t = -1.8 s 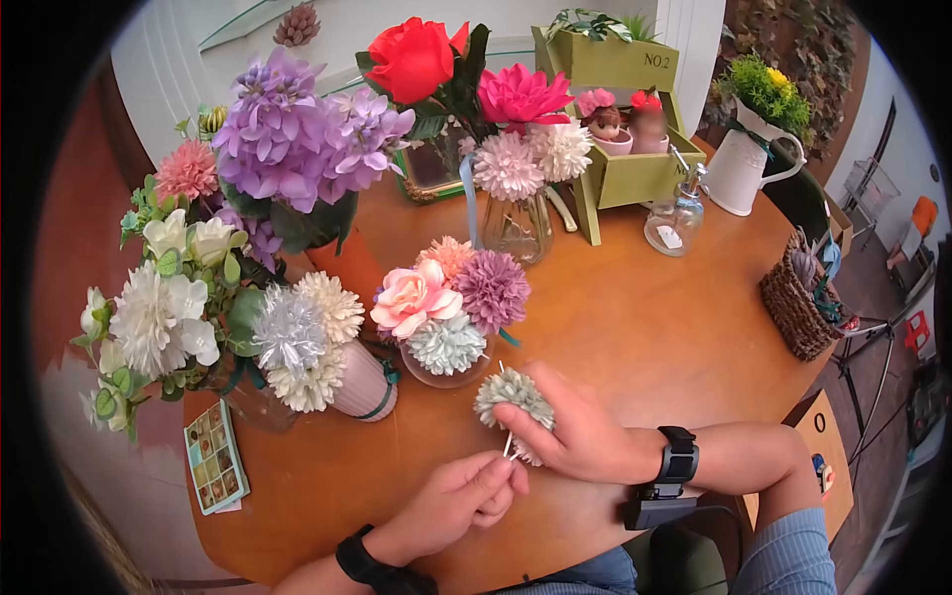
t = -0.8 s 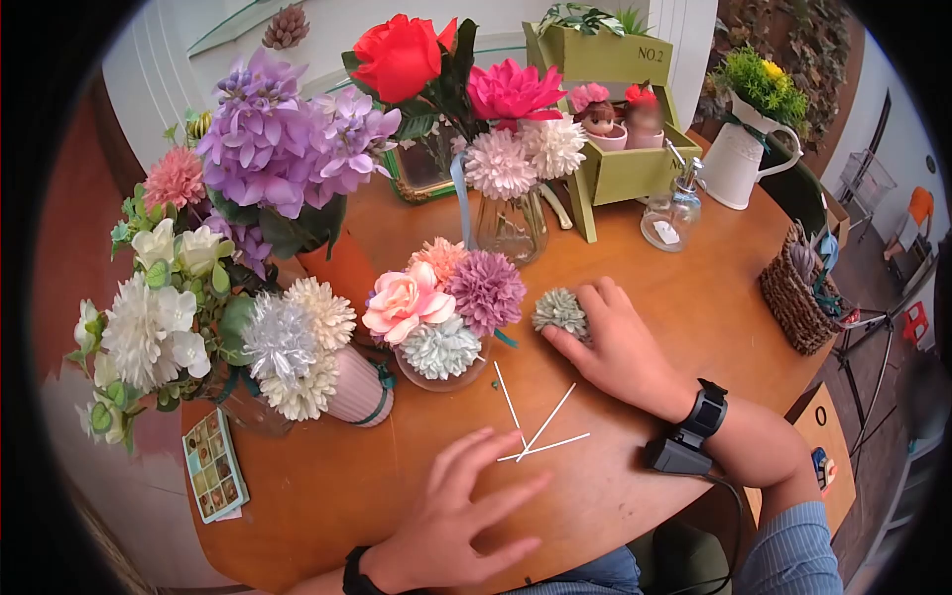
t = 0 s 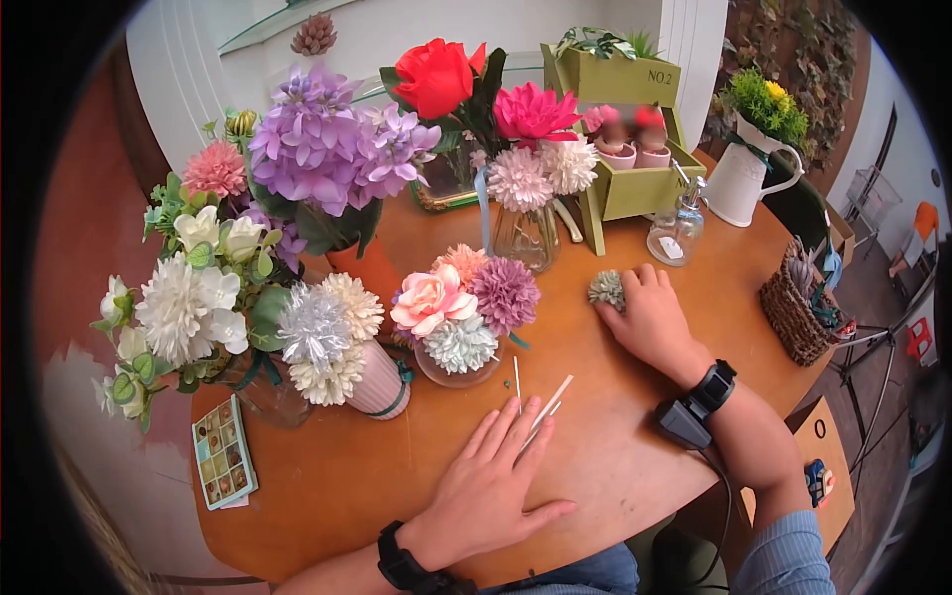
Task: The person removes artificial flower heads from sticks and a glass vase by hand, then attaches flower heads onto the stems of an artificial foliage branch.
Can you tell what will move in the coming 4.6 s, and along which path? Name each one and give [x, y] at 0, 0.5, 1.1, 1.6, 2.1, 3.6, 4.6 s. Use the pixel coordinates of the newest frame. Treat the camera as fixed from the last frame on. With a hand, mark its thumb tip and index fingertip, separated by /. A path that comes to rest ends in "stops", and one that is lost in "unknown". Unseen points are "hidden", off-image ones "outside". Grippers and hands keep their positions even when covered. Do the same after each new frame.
mauve pompom flower head: [503, 293] [503, 293] [503, 293] [503, 293] [503, 293] [612, 309] [589, 314]
pink rose head: [433, 300] [433, 300] [433, 300] [420, 296] hidden [438, 287] [433, 278]
purple pompom flower head: hidden hidden [404, 316] [404, 316] [404, 316] [404, 316] [420, 274]
thin white stick: [518, 381] hidden hidden hidden hidden [535, 445] [535, 445]
thin white stick: [550, 405] [523, 402] stops
thin white stick: [543, 421] [517, 423] stops
left hand: [573, 505]/[550, 421] [555, 486]/[527, 413] [528, 476]/[523, 469] [526, 472]/[519, 469] [525, 467]/[520, 464] [483, 449]/[486, 433] [479, 438]/[471, 423]
right hand: [606, 304]/[621, 279] [583, 301]/[607, 243] [491, 360]/[477, 261] [417, 328]/[429, 289] [420, 319]/[401, 281] [599, 315]/[596, 301] [438, 309]/[435, 277]

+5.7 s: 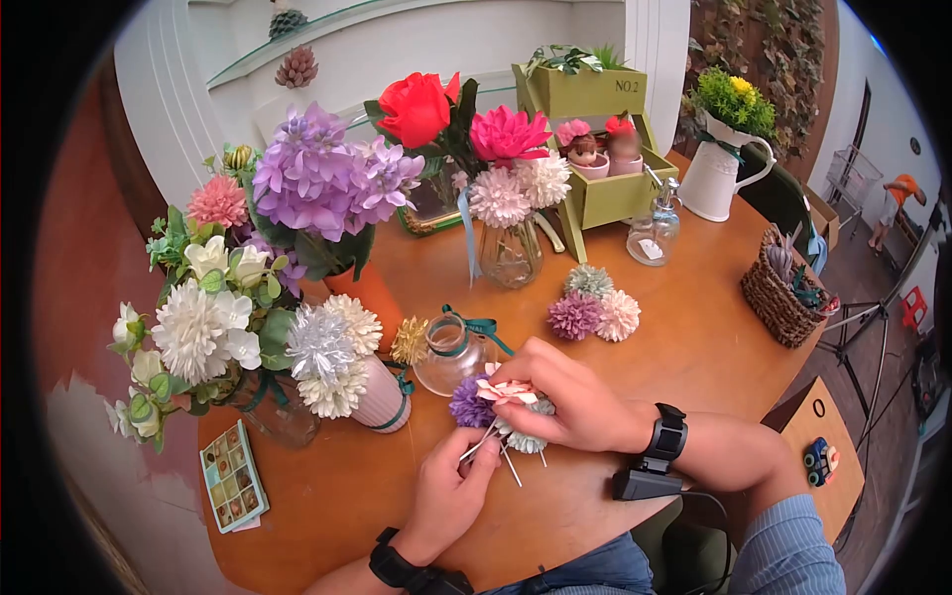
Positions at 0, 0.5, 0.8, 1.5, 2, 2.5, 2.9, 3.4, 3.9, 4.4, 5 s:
pink rose head: [506, 391] [514, 399] [518, 399] [509, 404] [507, 402] [503, 403] [512, 400] [509, 392] [493, 434] [570, 310] [585, 263]
pale blue pompom flower head: [527, 427] [526, 437] [527, 439] [524, 441] [523, 439] [522, 438] [525, 438] [525, 433] [516, 464] [568, 364] [608, 309]
purple pompom flower head: [473, 402] [471, 404] [472, 406] [479, 411] [482, 409] [482, 413] [481, 406] [479, 408] [493, 407] [508, 406] [508, 406]
thin white stick: [476, 445] [470, 441] [481, 432] [478, 434] hidden hidden hidden hidden hidden [505, 421] [480, 433]
left hand: [492, 443]/[496, 447] [478, 441]/[466, 431] [461, 432]/[449, 407] [482, 437]/[471, 433] [490, 442]/[484, 427] [495, 448]/[492, 439] [490, 448]/[487, 437] [500, 452]/[510, 436] [497, 461]/[504, 456] [478, 440]/[490, 453] [482, 459]/[483, 434]
right hand: [501, 416]/[494, 380] [501, 424]/[497, 388] [502, 426]/[500, 386] [502, 430]/[495, 392] [502, 427]/[494, 387] [498, 430]/[491, 392] [502, 423]/[493, 389] [498, 414]/[492, 383] [496, 454]/[476, 419] [551, 339]/[551, 299] [597, 242]/[572, 250]

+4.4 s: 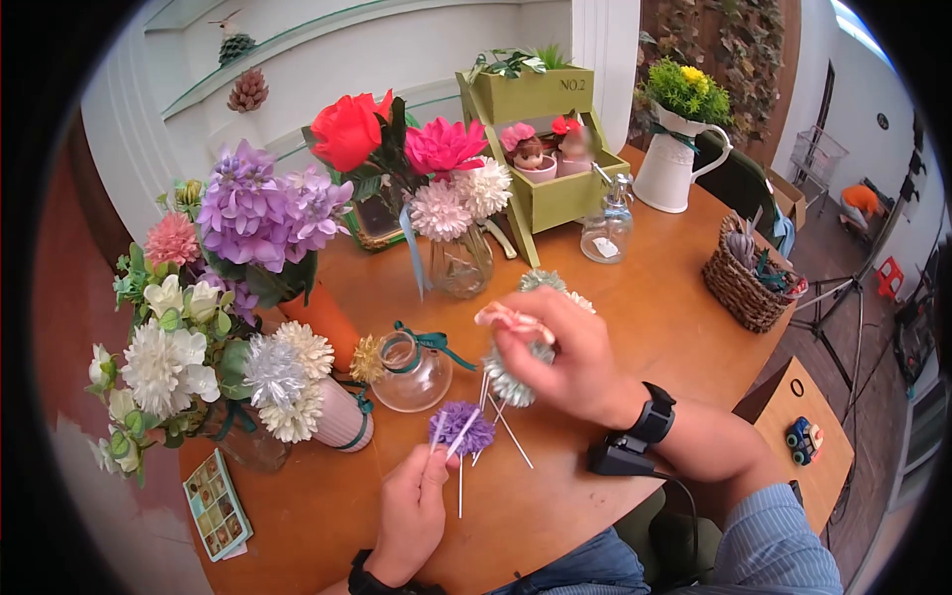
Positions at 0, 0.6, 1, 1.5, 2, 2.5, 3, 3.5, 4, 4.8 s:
pink rose head: [513, 320] [528, 270] [573, 260] hidden hidden hidden hidden hidden hidden hidden
pale blue pompom flower head: [515, 375] [553, 315] hidden hidden hidden hidden [588, 302] stops
large white pompom flower head: [161, 369] [161, 369] [161, 369] [161, 369] [161, 369] [161, 369] [161, 369] [161, 369] [161, 369] [95, 344]
leafy branch with small roses: [178, 350] [178, 350] [178, 350] [178, 350] [178, 350] [178, 350] [178, 350] [178, 350] [163, 370] [108, 412]
thin white stick: [463, 433] [440, 447] [453, 437] [453, 445] [454, 465] stops
left hand: [437, 454]/[452, 466] [446, 472]/[444, 447] [463, 479]/[448, 436] [465, 482]/[446, 439] [462, 493]/[450, 464] [168, 535]/[152, 528] unknown
right hand: [496, 350]/[490, 311] [537, 249]/[514, 258] [569, 266]/[579, 256] [539, 296]/[566, 288] [541, 264]/[545, 255] [532, 277]/[536, 270] unknown

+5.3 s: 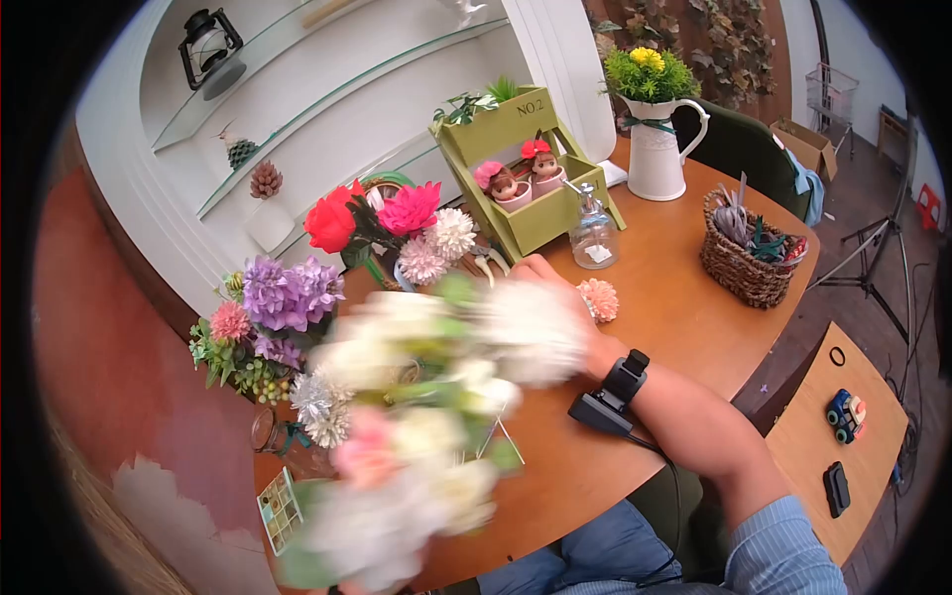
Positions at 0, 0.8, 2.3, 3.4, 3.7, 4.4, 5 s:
large white pompom flower head: [533, 330] [615, 378] [486, 461] [407, 446] [416, 442] [391, 458] [411, 462]
leafy branch with small roses: [409, 416] [503, 360] stops
left hand: [393, 497]/[383, 465] [540, 457]/[520, 396] [482, 491]/[466, 482] [424, 474]/[407, 462] [435, 468]/[419, 442] [425, 474]/[405, 443] [445, 478]/[428, 444]
right hand: [508, 302]/[511, 295] [552, 256]/[556, 251] [541, 262]/[546, 253] [453, 447]/[443, 423] [463, 452]/[455, 443] [472, 464]/[490, 463] [495, 460]/[484, 453]

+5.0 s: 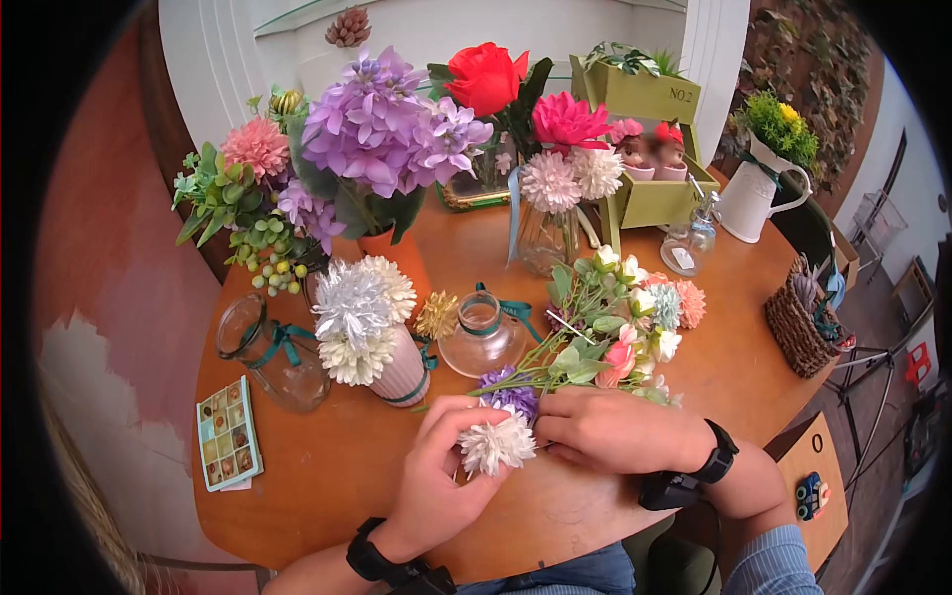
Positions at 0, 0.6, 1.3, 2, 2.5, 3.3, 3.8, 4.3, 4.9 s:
large white pompom flower head: [495, 442] [498, 426] [632, 299] [667, 295] stops
leafy branch with small roses: [607, 330] [607, 330] [607, 330] [607, 330] [607, 330] [590, 327] [591, 325] stops
left hand: [504, 462]/[502, 415] [507, 459]/[495, 396] [517, 483]/[517, 408] [539, 502]/[539, 490] [545, 502]/[540, 492] [459, 443]/[460, 425] [449, 441]/[449, 421] [326, 397]/[307, 370] [345, 391]/[320, 361]
right hand: [562, 449]/[549, 437] [546, 454]/[527, 404] [625, 305]/[637, 299] [616, 317]/[633, 269] [606, 315]/[611, 291] [567, 380]/[573, 362] unknown

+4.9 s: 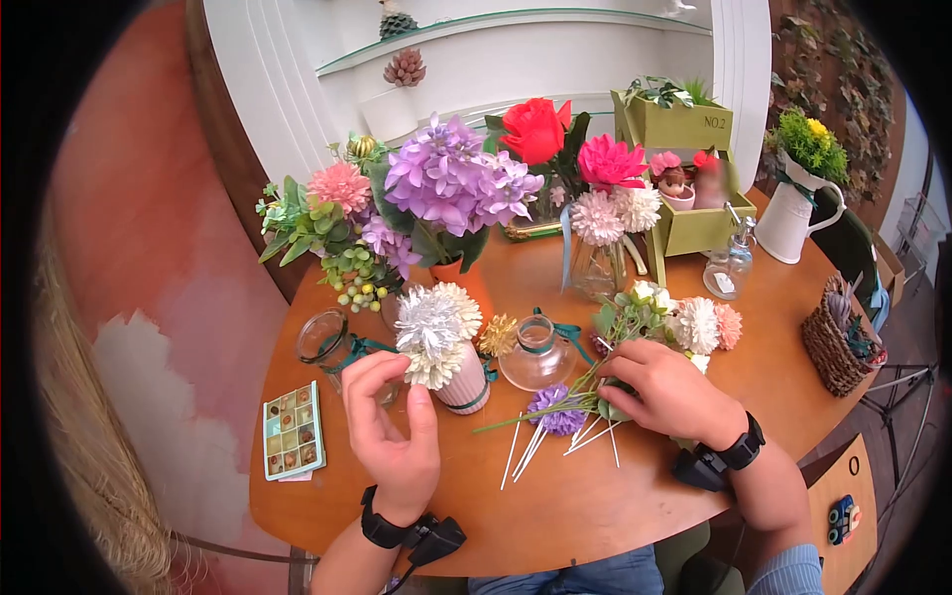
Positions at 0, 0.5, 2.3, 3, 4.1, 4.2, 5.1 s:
left hand: [418, 392]/[401, 365] [415, 385]/[398, 358] [449, 393]/[434, 347] [463, 395]/[444, 351] [448, 396]/[433, 354] [450, 396]/[435, 355] outside/[180, 593]

